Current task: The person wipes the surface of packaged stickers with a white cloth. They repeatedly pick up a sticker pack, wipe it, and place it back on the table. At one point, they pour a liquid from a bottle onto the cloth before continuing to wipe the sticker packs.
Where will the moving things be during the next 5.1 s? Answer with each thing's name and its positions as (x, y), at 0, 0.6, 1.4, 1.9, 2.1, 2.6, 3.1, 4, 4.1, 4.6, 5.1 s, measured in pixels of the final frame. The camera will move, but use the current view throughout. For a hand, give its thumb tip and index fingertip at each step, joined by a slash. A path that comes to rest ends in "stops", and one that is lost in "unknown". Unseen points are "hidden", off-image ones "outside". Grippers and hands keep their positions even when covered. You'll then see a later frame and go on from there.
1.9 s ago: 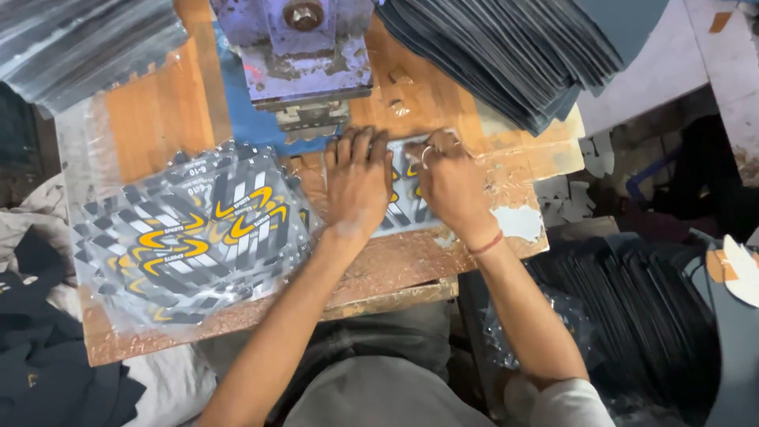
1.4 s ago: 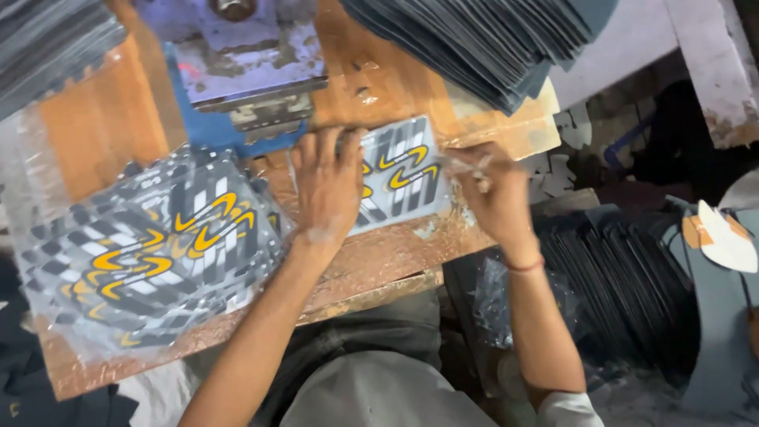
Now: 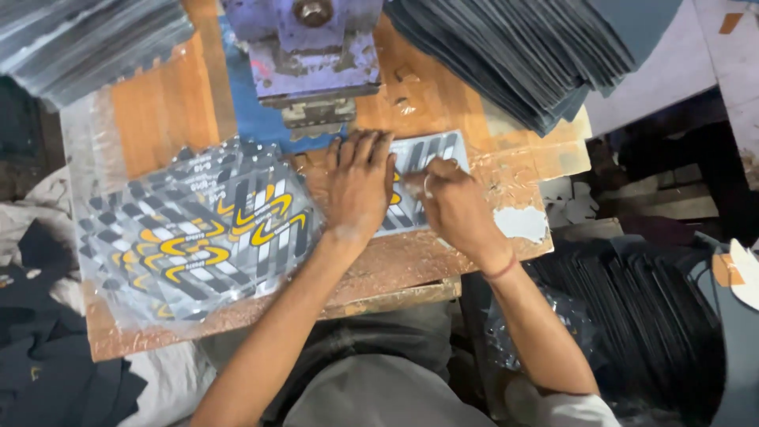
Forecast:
small white cloth: (414, 184) (462, 235) (469, 205) (528, 256) (530, 265) (471, 190) (436, 147) (512, 269) (512, 272) (519, 256) (445, 225)
grey and yellow sticker pack: (398, 185) (398, 185) (398, 185) (383, 219) (220, 238) (136, 223) stops
grey and yellow sticker pack: hidden hidden hidden (413, 186) (413, 186) (413, 186) (413, 186) (413, 186) (413, 186) (232, 248) (226, 245)
left hand: (393, 155)/(387, 131) (389, 165)/(390, 150) (388, 163)/(391, 142) (346, 209)/(359, 185) (164, 207)/(163, 184) (402, 161)/(386, 130) (394, 167)/(392, 140) (388, 165)/(391, 143) (390, 163)/(394, 146) (210, 211)/(201, 181) (396, 164)/(383, 133)
right hand: (427, 189)/(409, 177) (471, 237)/(454, 220) (470, 216)/(458, 199) (518, 255)/(516, 237) (523, 264)/(522, 247) (469, 197)/(456, 177) (437, 153)/(427, 136) (502, 273)/(503, 257) (500, 272)/(501, 256) (510, 256)/(510, 239) (450, 235)/(439, 218)

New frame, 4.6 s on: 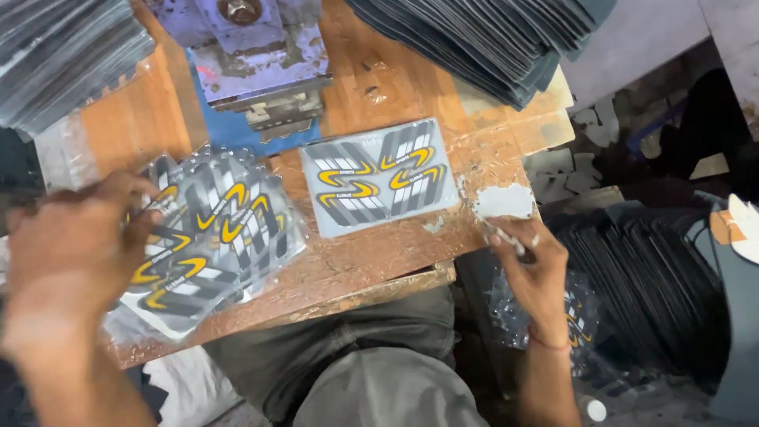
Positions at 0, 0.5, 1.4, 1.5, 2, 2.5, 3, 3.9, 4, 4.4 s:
small white cloth: (503, 236) (427, 211) (480, 232) (510, 236) (447, 176) (417, 136) (471, 225) (441, 204) (433, 236) (393, 167)
grey and yellow sticker pack: (199, 243) (177, 236) (177, 236) (177, 236) hidden hidden hidden hidden hidden hidden
grey and yellow sticker pack: (378, 177) (378, 177) (382, 179) (338, 211) (201, 235) (201, 235) (201, 235) hidden hidden hidden
grey and yellow sticker pack: hidden hidden (352, 157) (352, 157) (352, 157) (352, 157) (366, 172) (197, 219) stops
left hand: (188, 212)/(177, 184) (376, 154)/(359, 125) (357, 175)/(357, 165) (290, 203)/(297, 179) (383, 157)/(368, 123) (373, 157)/(366, 130) (376, 159)/(371, 150) (385, 155)/(371, 126) (384, 156)/(374, 128) (374, 158)/(372, 131)
right hand: (494, 237)/(493, 220) (433, 220)/(420, 204) (468, 234)/(462, 215) (496, 238)/(493, 221) (452, 188)/(438, 167) (416, 140)/(404, 125) (453, 227)/(444, 208) (450, 214)/(437, 197) (435, 237)/(420, 224) (403, 172)/(387, 160)

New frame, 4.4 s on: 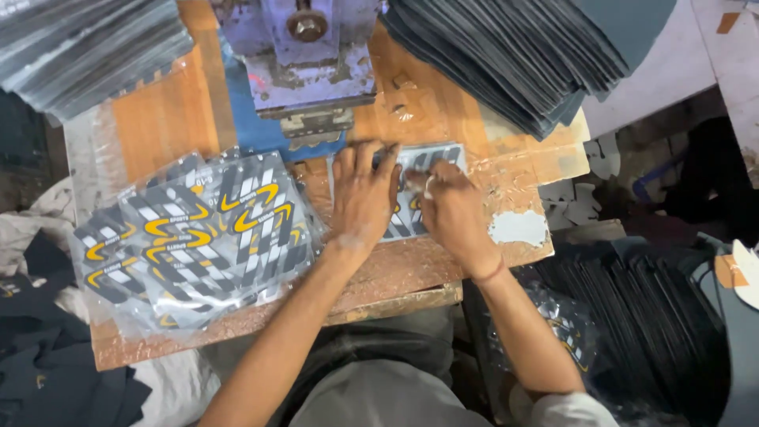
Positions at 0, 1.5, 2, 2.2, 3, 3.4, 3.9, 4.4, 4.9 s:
small white cloth: (416, 181) (477, 190) (461, 179) (419, 158) (503, 216) (442, 248) (409, 216) (532, 264) (448, 233)
grey and yellow sticker pack: hidden hidden hidden hidden (399, 189) (399, 189) (399, 189) (223, 226) (183, 219)
left hand: (397, 171)/(398, 144) (385, 184)/(368, 142) (390, 173)/(387, 149) (390, 172)/(387, 149) (314, 192)/(304, 148) (396, 163)/(386, 135) (390, 161)/(389, 140) (219, 203)/(217, 171) (396, 165)/(386, 137)
right hand: (426, 187)/(411, 174) (471, 192)/(467, 175) (446, 186)/(441, 174) (422, 162)/(414, 153) (490, 214)/(489, 196) (443, 244)/(433, 224) (420, 220)/(401, 205) (516, 259)/(516, 243) (448, 241)/(437, 223)

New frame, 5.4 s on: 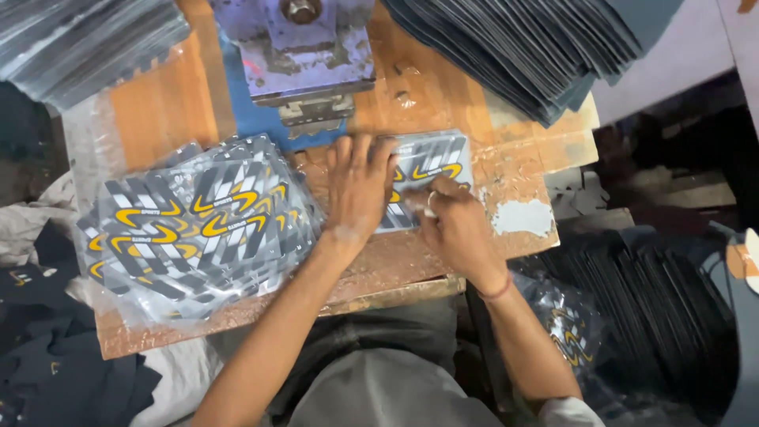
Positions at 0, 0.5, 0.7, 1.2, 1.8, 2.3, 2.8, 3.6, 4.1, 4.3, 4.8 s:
small white cloth: (419, 203) (538, 264) (532, 260) (458, 232) (420, 219) (531, 257) (459, 231) (499, 249) (502, 264) (508, 261) (528, 225)
grey and yellow sticker pack: (401, 183) (308, 227) (203, 233) (205, 234) (205, 234) hidden hidden hidden hidden hidden hidden
grey and yellow sticker pack: hidden (410, 184) (410, 184) (410, 184) (410, 184) (220, 246) (206, 248) stops
grey and yellow sticker pack: hidden hidden hidden hidden hidden (407, 184) (407, 184) (407, 196) (405, 206) (403, 220) (409, 225)
left hand: (397, 161)/(393, 143) (241, 187)/(242, 179) (196, 187)/(181, 165) (403, 160)/(391, 131) (398, 163)/(391, 147) (205, 203)/(194, 182) (405, 165)/(393, 134) (410, 176)/(406, 173) (403, 190)/(392, 184) (403, 237)/(396, 237) (401, 258)/(402, 256)
right hand: (425, 207)/(408, 191) (525, 266)/(526, 251) (518, 257)/(519, 241) (464, 238)/(452, 219) (426, 226)/(407, 213) (519, 256)/(519, 239) (463, 236)/(451, 216) (484, 248)/(481, 230) (494, 267)/(493, 251) (499, 266)/(496, 250) (508, 228)/(503, 213)

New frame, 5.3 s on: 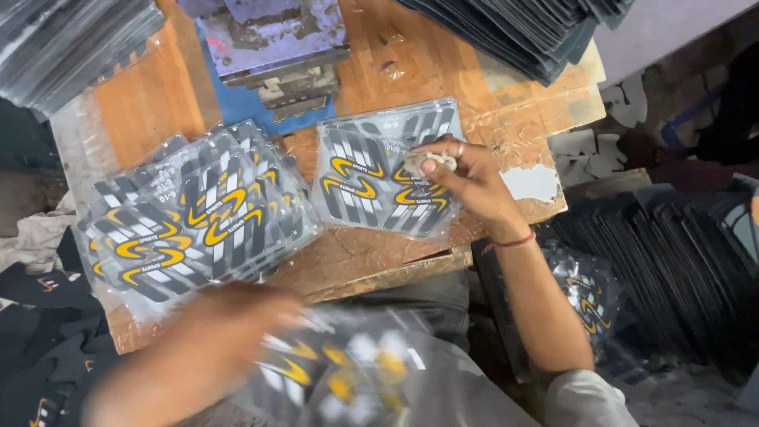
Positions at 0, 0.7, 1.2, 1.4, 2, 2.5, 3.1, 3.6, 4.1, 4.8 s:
small white cloth: (429, 163) (431, 207) (472, 171) (440, 158) (393, 139) (498, 208) (457, 135) (482, 142) (489, 176) (434, 206)
grey and yellow sticker pack: (332, 368) (180, 236) (180, 236) (180, 236) (180, 236) (180, 236) (180, 236) hidden hidden hidden
grey and yellow sticker pack: (385, 184) (385, 184) (385, 184) (385, 184) (385, 184) (385, 164) (390, 175) (195, 211) (185, 210) (185, 210)
left hand: (257, 329)/(283, 300) (378, 171)/(350, 116) (403, 172)/(376, 110) (377, 136)/(366, 102) (364, 149)/(361, 109) (387, 142)/(372, 137) (368, 148)/(351, 145) (182, 162)/(155, 142) (390, 154)/(365, 114) (378, 130)/(375, 113)
right hand: (425, 164)/(416, 155) (426, 214)/(419, 198) (462, 166)/(456, 149) (442, 174)/(429, 155) (400, 154)/(384, 139) (487, 213)/(486, 197) (465, 128)/(455, 117) (500, 150)/(487, 132) (476, 170)/(477, 154) (441, 213)/(427, 195)

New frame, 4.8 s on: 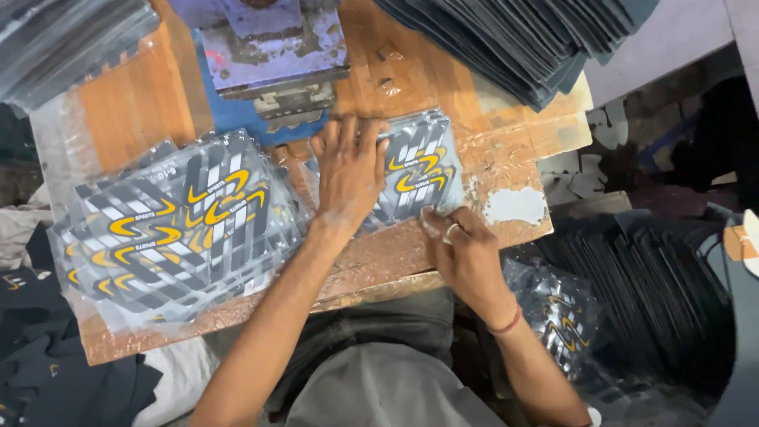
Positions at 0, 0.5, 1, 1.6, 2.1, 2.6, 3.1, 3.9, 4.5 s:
small white cloth: (436, 222) (398, 154) (525, 213) (462, 174) (442, 232) (400, 189) (533, 244) (440, 223) (413, 201)
grey and yellow sticker pack: (391, 178) (391, 178) (397, 208) (200, 209) (200, 209) (200, 209) hidden hidden hidden
grey and yellow sticker pack: hidden hidden hidden (390, 175) (390, 175) (390, 175) (296, 249) (194, 211) (194, 211)
left hand: (384, 144)/(382, 127) (369, 145)/(373, 117) (372, 141)/(368, 141) (360, 185)/(343, 148) (382, 163)/(368, 137) (370, 168)/(370, 132) (251, 222)/(254, 198) (389, 153)/(371, 119) (382, 150)/(375, 120)
right hand: (443, 229)/(430, 210) (405, 164)/(391, 150) (515, 219)/(512, 203) (452, 172)/(452, 156) (439, 224)/(428, 209) (405, 198)/(390, 187) (525, 249)/(525, 235) (447, 233)/(431, 214) (418, 201)/(404, 191)

